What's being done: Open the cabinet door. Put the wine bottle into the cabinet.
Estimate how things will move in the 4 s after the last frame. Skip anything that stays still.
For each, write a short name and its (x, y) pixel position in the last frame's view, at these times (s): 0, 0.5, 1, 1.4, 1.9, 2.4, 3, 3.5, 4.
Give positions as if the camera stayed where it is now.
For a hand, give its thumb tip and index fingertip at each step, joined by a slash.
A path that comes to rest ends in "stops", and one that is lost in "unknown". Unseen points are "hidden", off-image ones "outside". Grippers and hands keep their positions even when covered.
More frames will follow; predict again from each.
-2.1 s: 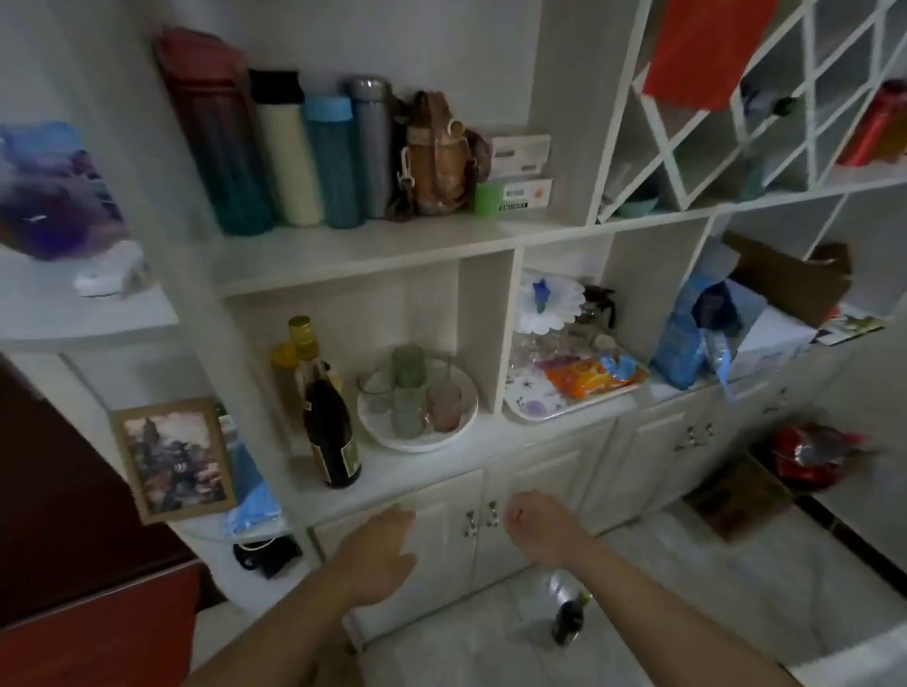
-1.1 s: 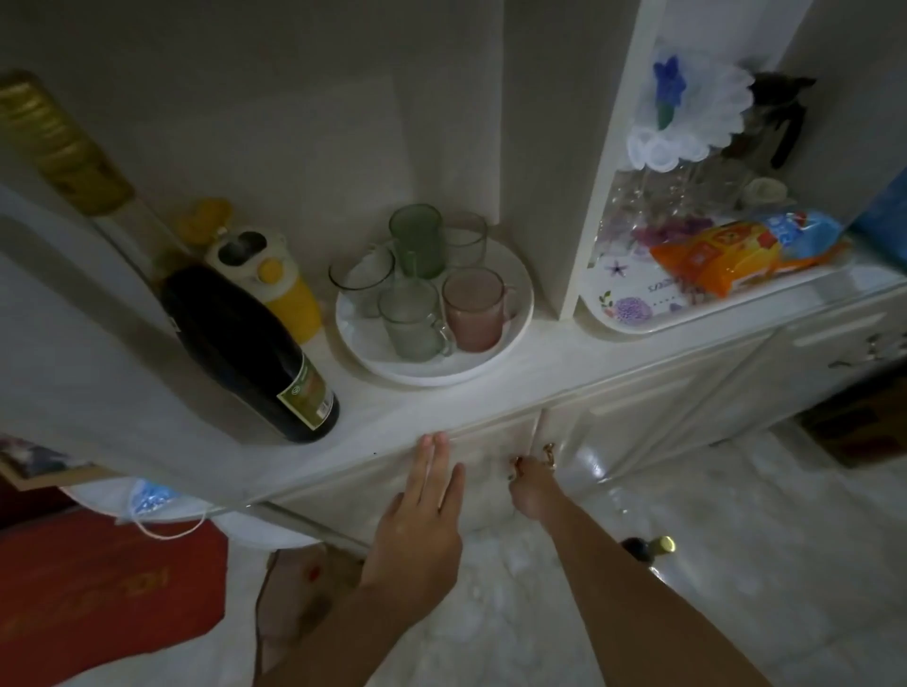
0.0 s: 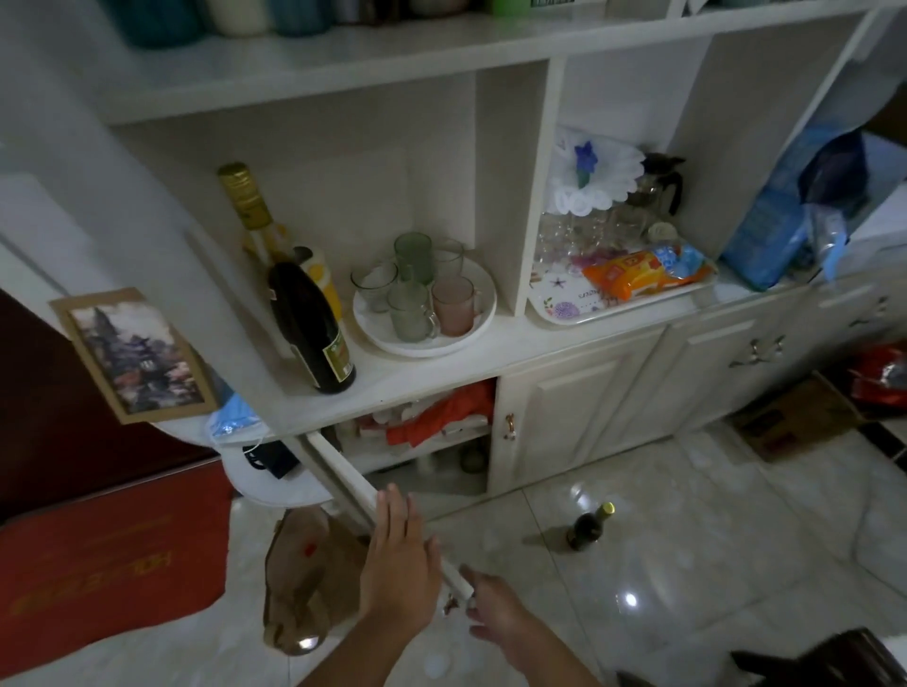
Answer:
white cabinet door: (371, 517) (327, 520) (335, 536) stops
tall wine bottle with gold label: (300, 309) (300, 309) (300, 309) (300, 309) (306, 311) (319, 321) (461, 411) (479, 473) (478, 500)
left hand: (435, 528)/(407, 486) (320, 632)/(333, 548) (304, 649)/(336, 587) (324, 476)/(248, 391) (304, 237)/(229, 204) (310, 256)/(290, 260) (498, 364)/(476, 327) (499, 444)/(488, 410) (486, 491)/(482, 467)
right hand: (463, 571)/(457, 588) (370, 683)/(373, 673) (436, 584)/(424, 599) (451, 489)/(440, 494) (383, 411)/(391, 384) (353, 414)/(379, 350) (437, 499)/(465, 426) (463, 531)/(485, 487) (457, 542)/(467, 513)

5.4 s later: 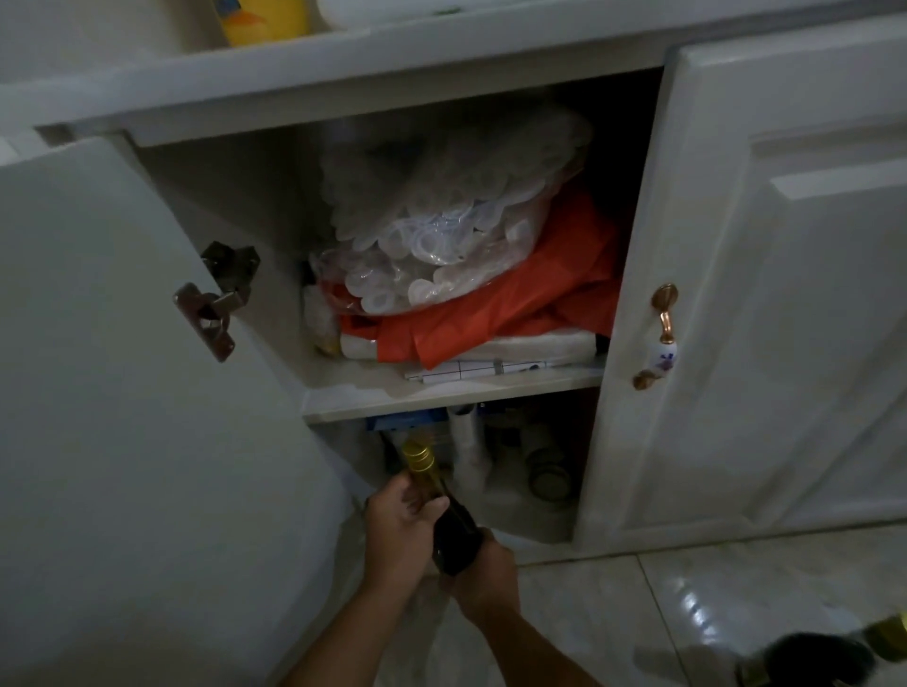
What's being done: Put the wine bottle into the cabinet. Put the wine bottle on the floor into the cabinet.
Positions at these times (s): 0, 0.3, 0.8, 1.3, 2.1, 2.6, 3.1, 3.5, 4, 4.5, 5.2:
tall wine bottle with gold label: (446, 521) (447, 508) (438, 502) (432, 489) (416, 476) (415, 475) stops
small wine bottle with red label: (819, 660) (819, 660) (819, 660) (819, 660) (819, 660) (819, 660) (819, 660) (819, 660) (811, 677) (798, 673) (593, 564)
left hand: (445, 498)/(444, 480) (445, 485)/(443, 468) (437, 478)/(435, 467) (432, 460)/(430, 443) (409, 452)/(400, 424) (406, 448)/(395, 421) (457, 585)/(435, 571) (648, 676)/(616, 610) outside/(750, 666) outside/(727, 642) (597, 657)/(570, 536)
right hand: (442, 571)/(461, 549) (437, 561)/(455, 537) (435, 553)/(455, 527) (422, 530)/(443, 511) (412, 516)/(426, 487) (409, 513)/(428, 480) (448, 556)/(463, 525) (700, 559)/(706, 528) (883, 636)/(903, 601) (847, 631)/(855, 619) (612, 505)/(650, 505)

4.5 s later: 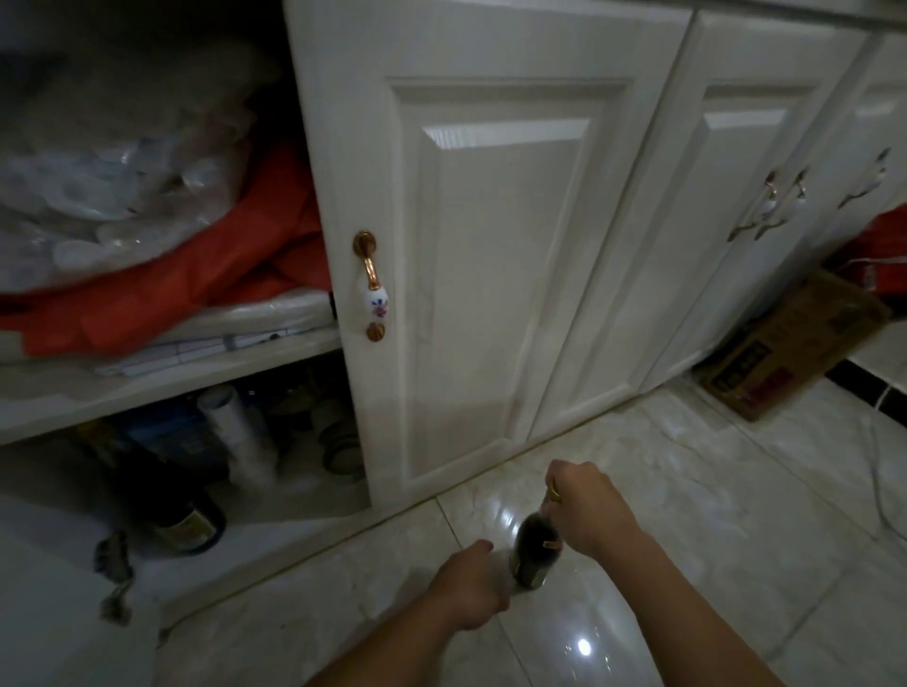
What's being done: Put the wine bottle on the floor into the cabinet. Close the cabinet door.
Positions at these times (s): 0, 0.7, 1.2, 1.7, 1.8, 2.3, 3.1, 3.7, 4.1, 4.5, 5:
white cabinet door: (64, 595) (64, 595) (64, 595) (64, 595) (64, 595) (64, 595) (64, 595) (64, 595) (64, 595) (64, 595) outside
small wine bottle with red label: (539, 543) (372, 517) (284, 492) (266, 478) (269, 478) (268, 474) (251, 463) (198, 431) stops
left hand: (513, 597)/(489, 541) (367, 602)/(348, 499) (312, 541)/(277, 493) (285, 518)/(264, 478) (284, 511)/(267, 480) (290, 507)/(273, 477) (292, 500)/(268, 481) (239, 493)/(262, 480) unknown
right hand: (548, 498)/(553, 487) (331, 453)/(365, 443) (216, 437)/(242, 430) (213, 423)/(235, 419) (213, 422)/(235, 422) (203, 411)/(215, 401) (202, 416)/(216, 400) (267, 491)/(285, 475) unknown

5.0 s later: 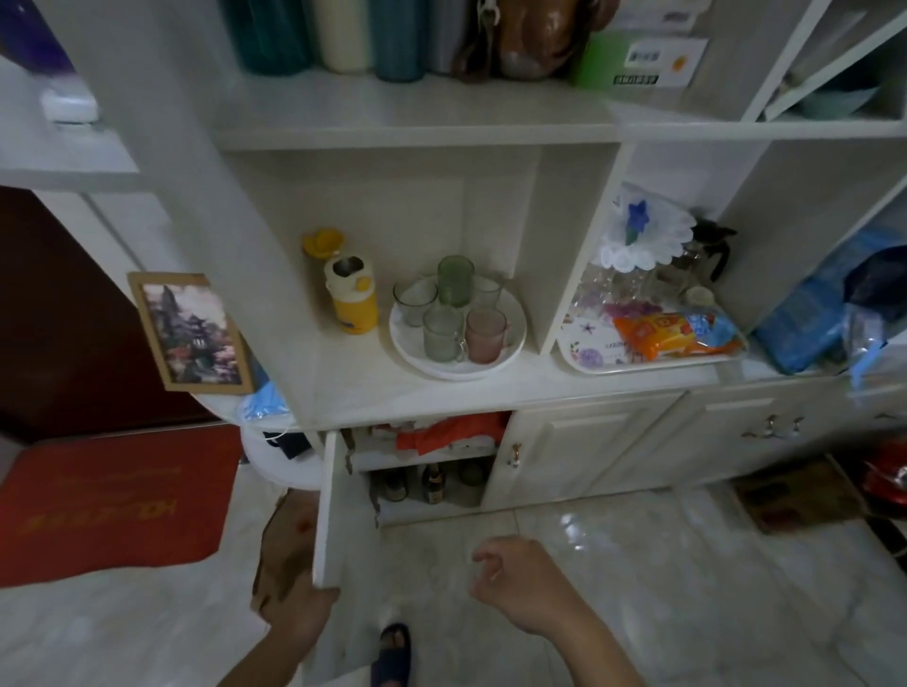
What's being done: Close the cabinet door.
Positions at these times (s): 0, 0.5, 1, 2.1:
white cabinet door: (337, 545) (390, 521) (400, 493) (400, 476)
left hand: (338, 604)/(326, 599) (448, 526)/(446, 538) (446, 461)/(442, 464) (431, 441)/(432, 423)
right hand: (468, 591)/(470, 566) (465, 564)/(477, 596) (503, 464)/(489, 484) (508, 415)/(489, 410)

